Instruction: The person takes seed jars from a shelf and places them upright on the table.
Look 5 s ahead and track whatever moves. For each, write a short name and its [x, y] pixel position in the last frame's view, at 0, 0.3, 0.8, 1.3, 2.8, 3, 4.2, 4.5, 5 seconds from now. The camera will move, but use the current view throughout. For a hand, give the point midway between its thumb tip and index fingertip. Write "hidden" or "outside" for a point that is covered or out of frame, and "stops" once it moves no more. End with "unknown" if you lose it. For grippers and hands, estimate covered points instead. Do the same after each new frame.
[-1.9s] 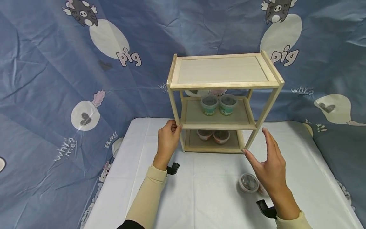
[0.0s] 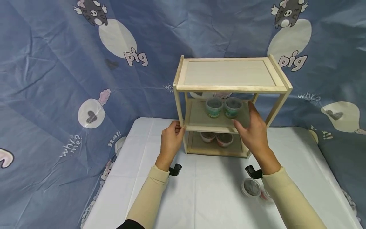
seed jar with green label: [233, 107] [233, 107] [233, 107] [233, 107] [234, 107] [235, 108] [238, 125] [238, 135] [238, 156]
right hand: [237, 111] [235, 107] [232, 105] [231, 105] [231, 105] [232, 105] [235, 124] [235, 134] [235, 154]

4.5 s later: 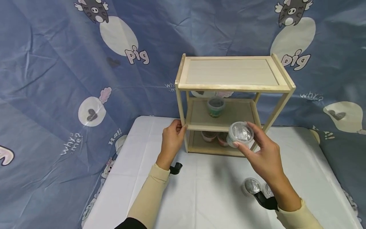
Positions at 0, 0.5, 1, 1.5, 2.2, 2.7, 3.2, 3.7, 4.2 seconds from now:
seed jar with green label: [240, 135] [240, 155] [239, 164] [236, 172] [231, 182] [230, 182] [230, 183] [231, 184] [233, 186]
right hand: [237, 134] [237, 153] [236, 162] [233, 171] [228, 181] [226, 182] [226, 182] [227, 184] [229, 187]

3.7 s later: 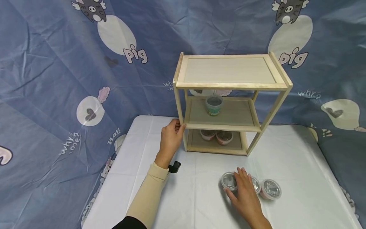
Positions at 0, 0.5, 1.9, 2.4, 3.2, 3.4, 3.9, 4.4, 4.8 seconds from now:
right hand: [226, 182] [228, 185] [233, 166] [235, 158] [239, 143] [238, 141] [235, 135] [232, 129] [227, 123]

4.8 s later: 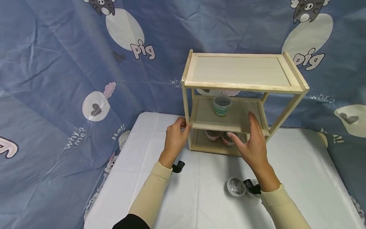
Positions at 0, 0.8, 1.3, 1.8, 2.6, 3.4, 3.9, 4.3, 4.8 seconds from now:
right hand: [235, 124] [228, 113] [226, 110] [223, 106] [219, 104] [219, 103] unknown

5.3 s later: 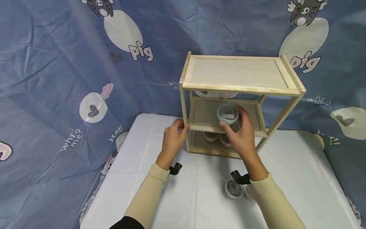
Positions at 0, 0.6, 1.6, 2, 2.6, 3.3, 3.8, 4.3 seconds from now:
seed jar with green label: [228, 116] [229, 127] [223, 147] [220, 156] [213, 174] [212, 180] [216, 183] [216, 184]
right hand: [224, 115] [226, 127] [220, 148] [217, 157] [210, 174] [209, 180] [213, 184] [214, 185]

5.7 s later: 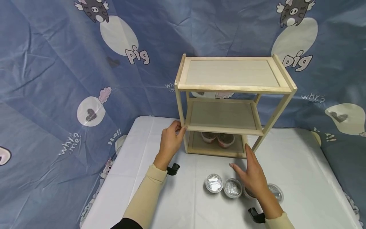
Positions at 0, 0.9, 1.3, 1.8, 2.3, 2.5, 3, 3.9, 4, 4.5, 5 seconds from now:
seed jar with red label: [226, 140] [226, 140] [226, 140] [226, 139] [225, 139] [225, 139] [225, 139] [223, 138] [224, 138] [222, 142] [218, 147]
right hand: [235, 154] [230, 139] [230, 137] [225, 135] [222, 135] [222, 135] [223, 136] [220, 135] [220, 136] [220, 140] [216, 147]

